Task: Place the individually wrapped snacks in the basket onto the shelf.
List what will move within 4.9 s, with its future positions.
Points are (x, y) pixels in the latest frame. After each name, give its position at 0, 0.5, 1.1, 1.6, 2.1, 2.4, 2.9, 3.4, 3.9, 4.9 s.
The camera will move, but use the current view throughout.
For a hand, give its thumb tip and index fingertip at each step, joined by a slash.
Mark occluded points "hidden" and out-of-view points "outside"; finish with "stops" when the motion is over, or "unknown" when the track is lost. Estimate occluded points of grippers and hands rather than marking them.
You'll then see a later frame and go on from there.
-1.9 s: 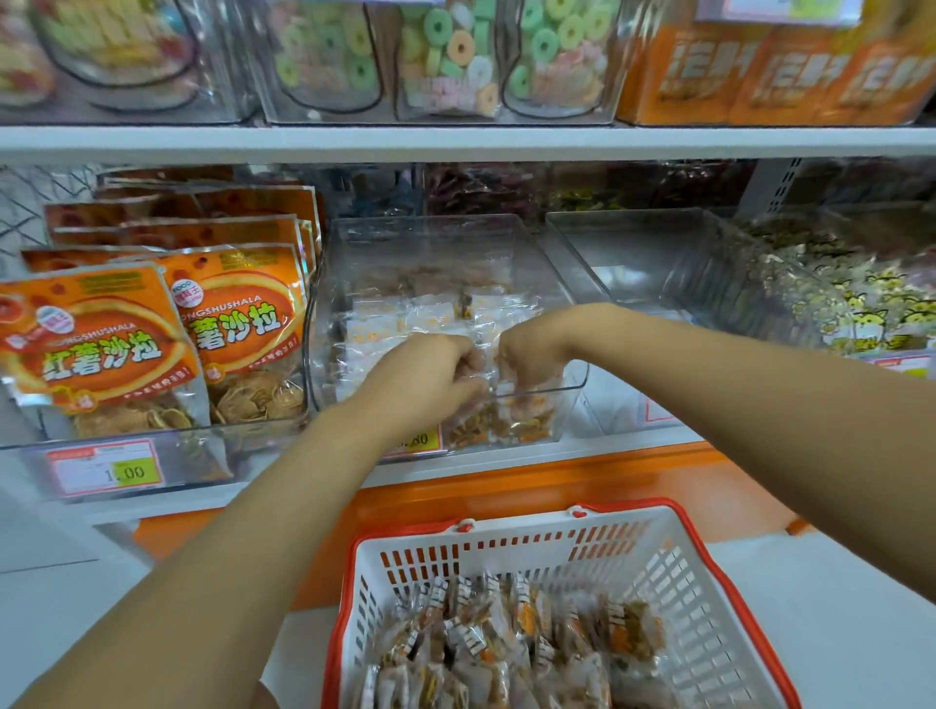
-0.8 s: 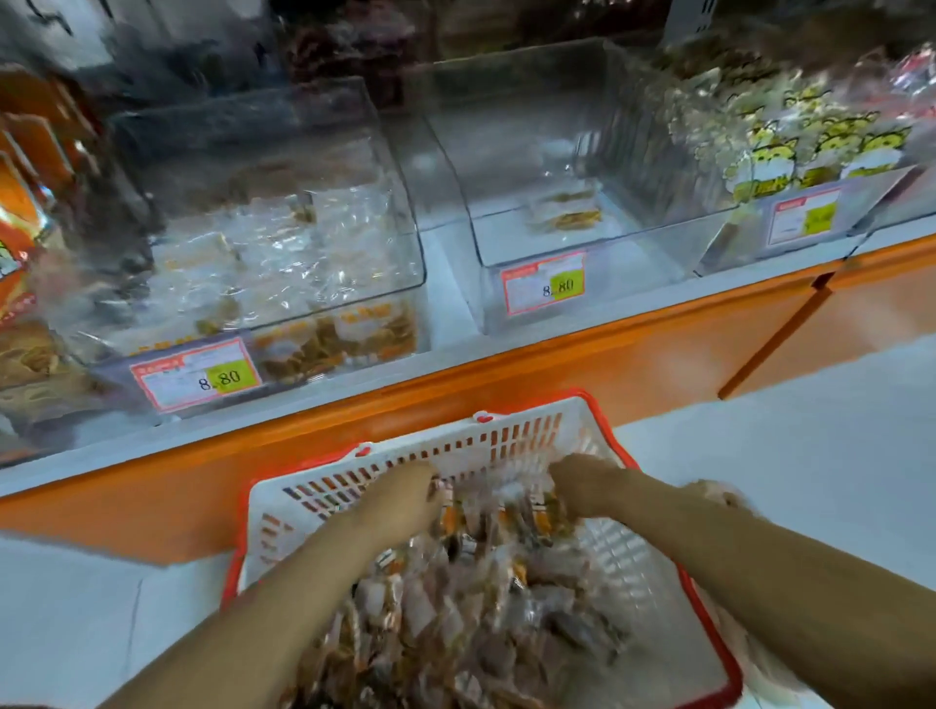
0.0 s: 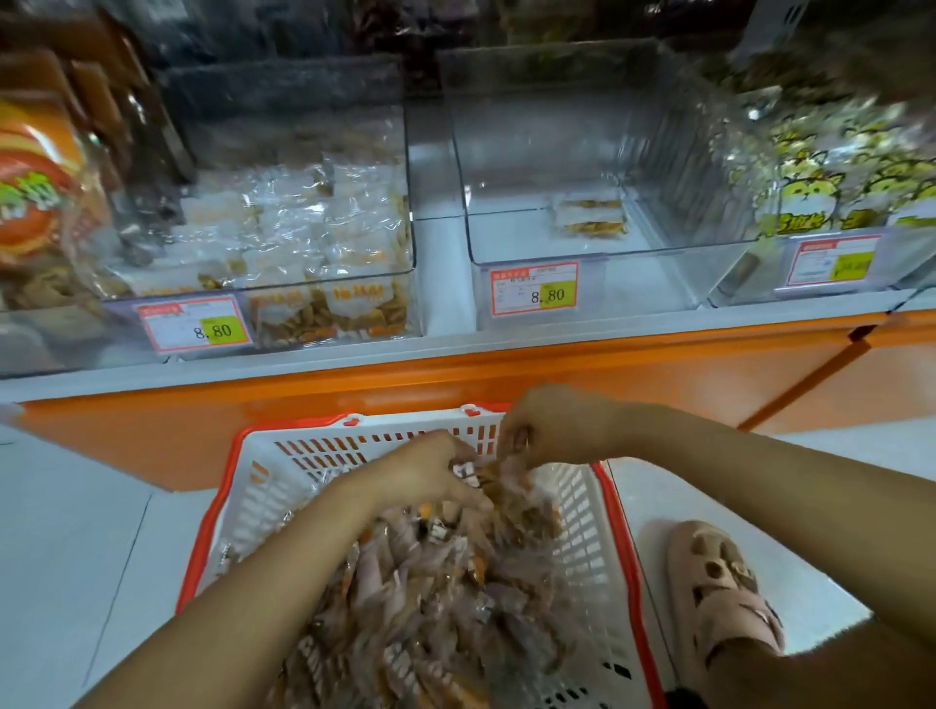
clear snack packet with orange print: (505, 490) (636, 324) (554, 120) (486, 139) (474, 135) (474, 135) (474, 135) (474, 135) hidden hidden
clear snack packet with orange print: (589, 216) (589, 216) (589, 216) (579, 216) (569, 216) (553, 214) (532, 168) (490, 174) (471, 172) (472, 167)
clear plastic bin: (592, 190) (592, 190) (592, 190) (592, 190) (570, 193) stops
left hand: (493, 504)/(485, 466) (551, 348)/(548, 351) (467, 123)/(426, 120) (441, 127)/(420, 105) (441, 156)/(413, 96) (433, 152)/(412, 102) (431, 149)/(411, 104) (431, 151)/(411, 101) (431, 156)/(411, 107) (423, 328)/(426, 350)
right hand: (505, 466)/(496, 457) (613, 230)/(580, 264) (537, 165)/(561, 167) (477, 177)/(496, 178) (579, 232)/(539, 182) (557, 233)/(562, 204) (531, 147)/(513, 189) (491, 176)/(483, 169) (455, 170)/(491, 169) (446, 300)/(507, 330)

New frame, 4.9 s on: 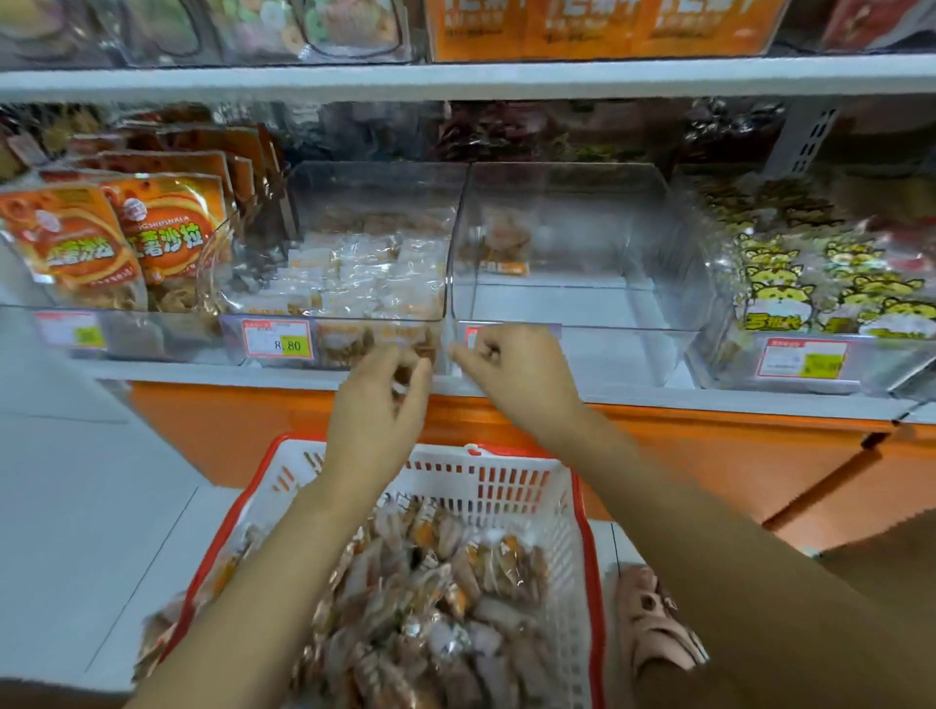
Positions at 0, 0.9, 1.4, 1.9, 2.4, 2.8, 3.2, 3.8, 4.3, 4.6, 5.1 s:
clear snack packet with orange print: hidden hidden (373, 462) (402, 394) (513, 208) (525, 250) (516, 254) (501, 256) stops
left hand: (424, 361)/(424, 379) (385, 565)/(401, 570) (367, 442)/(382, 457) (387, 359)/(384, 367) (337, 326)/(351, 304) (333, 325)/(352, 307) (330, 324)/(351, 313) (345, 363)/(354, 306) (385, 523)/(372, 540) (405, 574)/(391, 573) (394, 567)/(384, 583)
right hand: (448, 343)/(491, 373) (433, 543)/(441, 550) (349, 533)/(360, 516) (409, 403)/(413, 410) (512, 204)/(515, 217) (535, 238)/(535, 243) (512, 262)/(525, 262) (501, 271)/(501, 260) (442, 376)/(473, 414) (483, 570)/(483, 581) (455, 580)/(476, 563)

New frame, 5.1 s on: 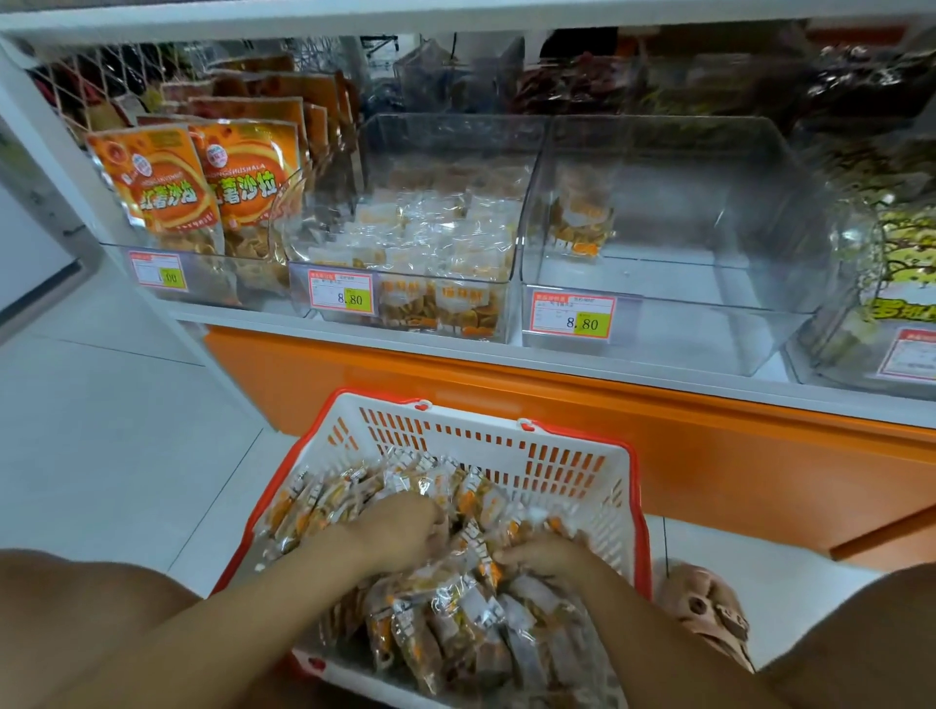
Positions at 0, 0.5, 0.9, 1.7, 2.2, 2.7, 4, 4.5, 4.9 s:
clear snack packet with orange print: hidden (487, 509) (537, 347) (590, 235) (576, 233) (576, 229) stops
clear snack packet with orange print: hidden hidden hidden hidden hidden hidden hidden (500, 471) (503, 409)
left hand: (437, 529)/(426, 544) (477, 535)/(467, 497) (535, 384)/(494, 375) (534, 248)/(539, 243) (533, 244)/(538, 232) (541, 243)/(539, 222) (439, 520)/(444, 526) (470, 432)/(440, 476) (461, 352)/(463, 400)
right hand: (495, 551)/(517, 538) (496, 504)/(506, 496) (547, 361)/(555, 370) (596, 250)/(603, 245) (583, 242)/(587, 234) (587, 203)/(597, 211) (512, 559)/(539, 548) (507, 447)/(479, 455) (510, 420)/(520, 424)

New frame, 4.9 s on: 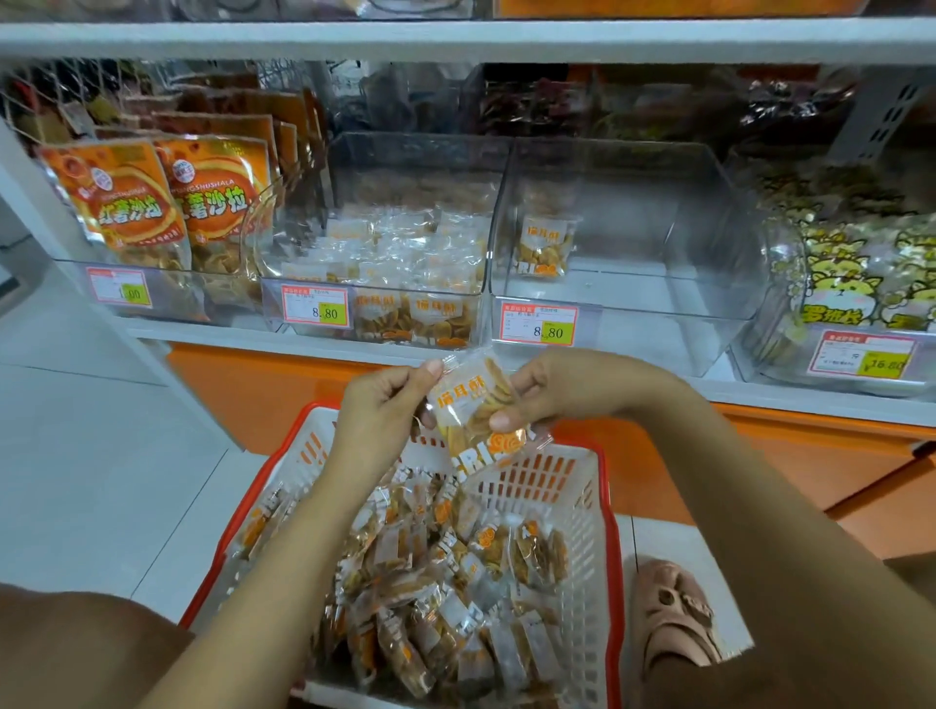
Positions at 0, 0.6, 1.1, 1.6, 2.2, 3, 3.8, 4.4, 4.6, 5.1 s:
clear snack packet with orange print: (480, 414) (557, 226) (537, 251) (536, 270) (542, 246) stops
clear snack packet with orange print: hidden hidden hidden hidden hidden hidden (510, 274) (549, 256) (541, 264) (540, 276)
left hand: (437, 361)/(441, 407) (504, 256)/(501, 247) (502, 268)/(506, 253) (507, 267)/(497, 251) (392, 433)/(392, 457) (404, 497)/(399, 503) (489, 287)/(480, 291) (506, 247)/(484, 284) (504, 252)/(489, 281) (503, 249)/(503, 263)
right hand: (487, 424)/(496, 428) (561, 224)/(584, 225) (543, 246)/(570, 238) (542, 257)/(555, 251) (517, 479)/(525, 482) (568, 537)/(569, 528) (514, 282)/(522, 290) (555, 255)/(563, 263) (542, 264)/(555, 271) (528, 303)/(542, 296)

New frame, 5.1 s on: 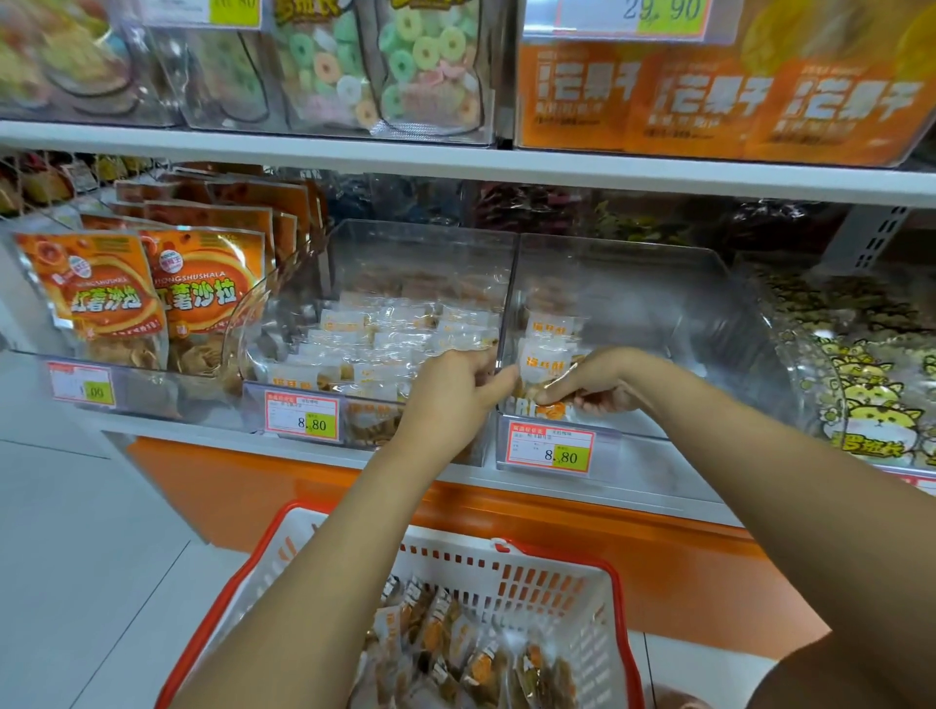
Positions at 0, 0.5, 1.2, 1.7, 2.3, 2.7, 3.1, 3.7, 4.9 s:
clear snack packet with orange print: (547, 377) (547, 362) (552, 359) (564, 377) (564, 377) (564, 377) (564, 377) (564, 377) hidden
clear snack packet with orange print: hidden hidden hidden hidden hidden (469, 659) (531, 432) (580, 331) (565, 388)
left hand: (514, 361)/(512, 374) (514, 359)/(504, 367) (517, 364)/(503, 397) (528, 507)/(507, 543) outside (461, 622)/(441, 655) (482, 434)/(508, 446) (506, 334)/(511, 349) (492, 471)/(506, 461)
right hand: (535, 406)/(550, 399) (543, 391)/(556, 360) (559, 371)/(586, 376) (592, 549)/(608, 548) (594, 676)/(596, 652) (550, 607)/(568, 570) (592, 474)/(573, 485) (596, 342)/(607, 337) (591, 528)/(625, 544)

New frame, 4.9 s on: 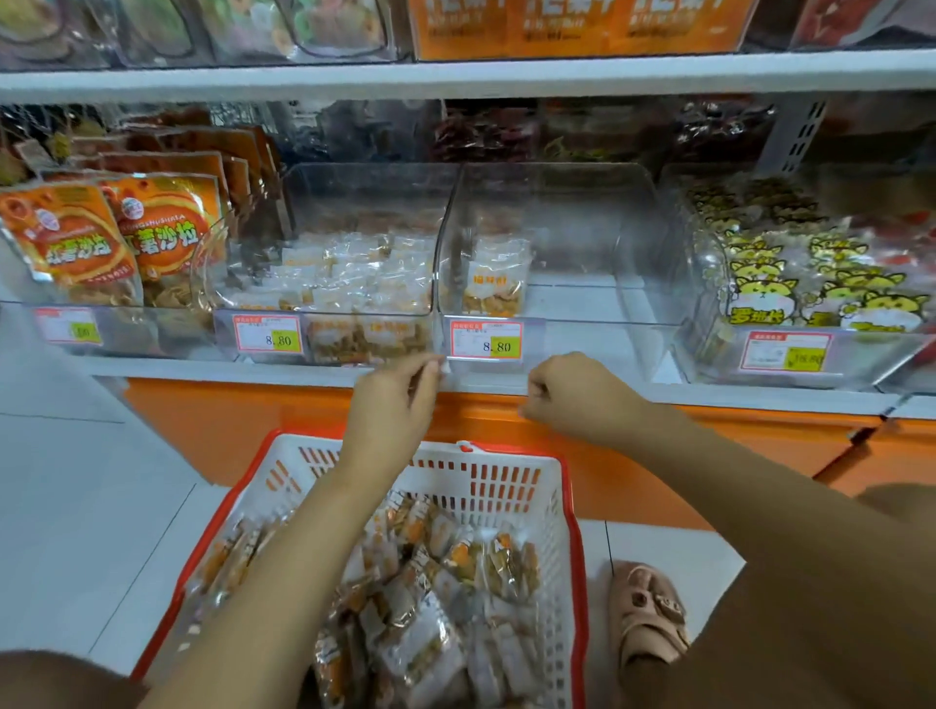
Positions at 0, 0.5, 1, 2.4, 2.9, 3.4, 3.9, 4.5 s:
clear snack packet with orange print: hidden hidden hidden (513, 212) (492, 221) (501, 290) (494, 292) (492, 292)

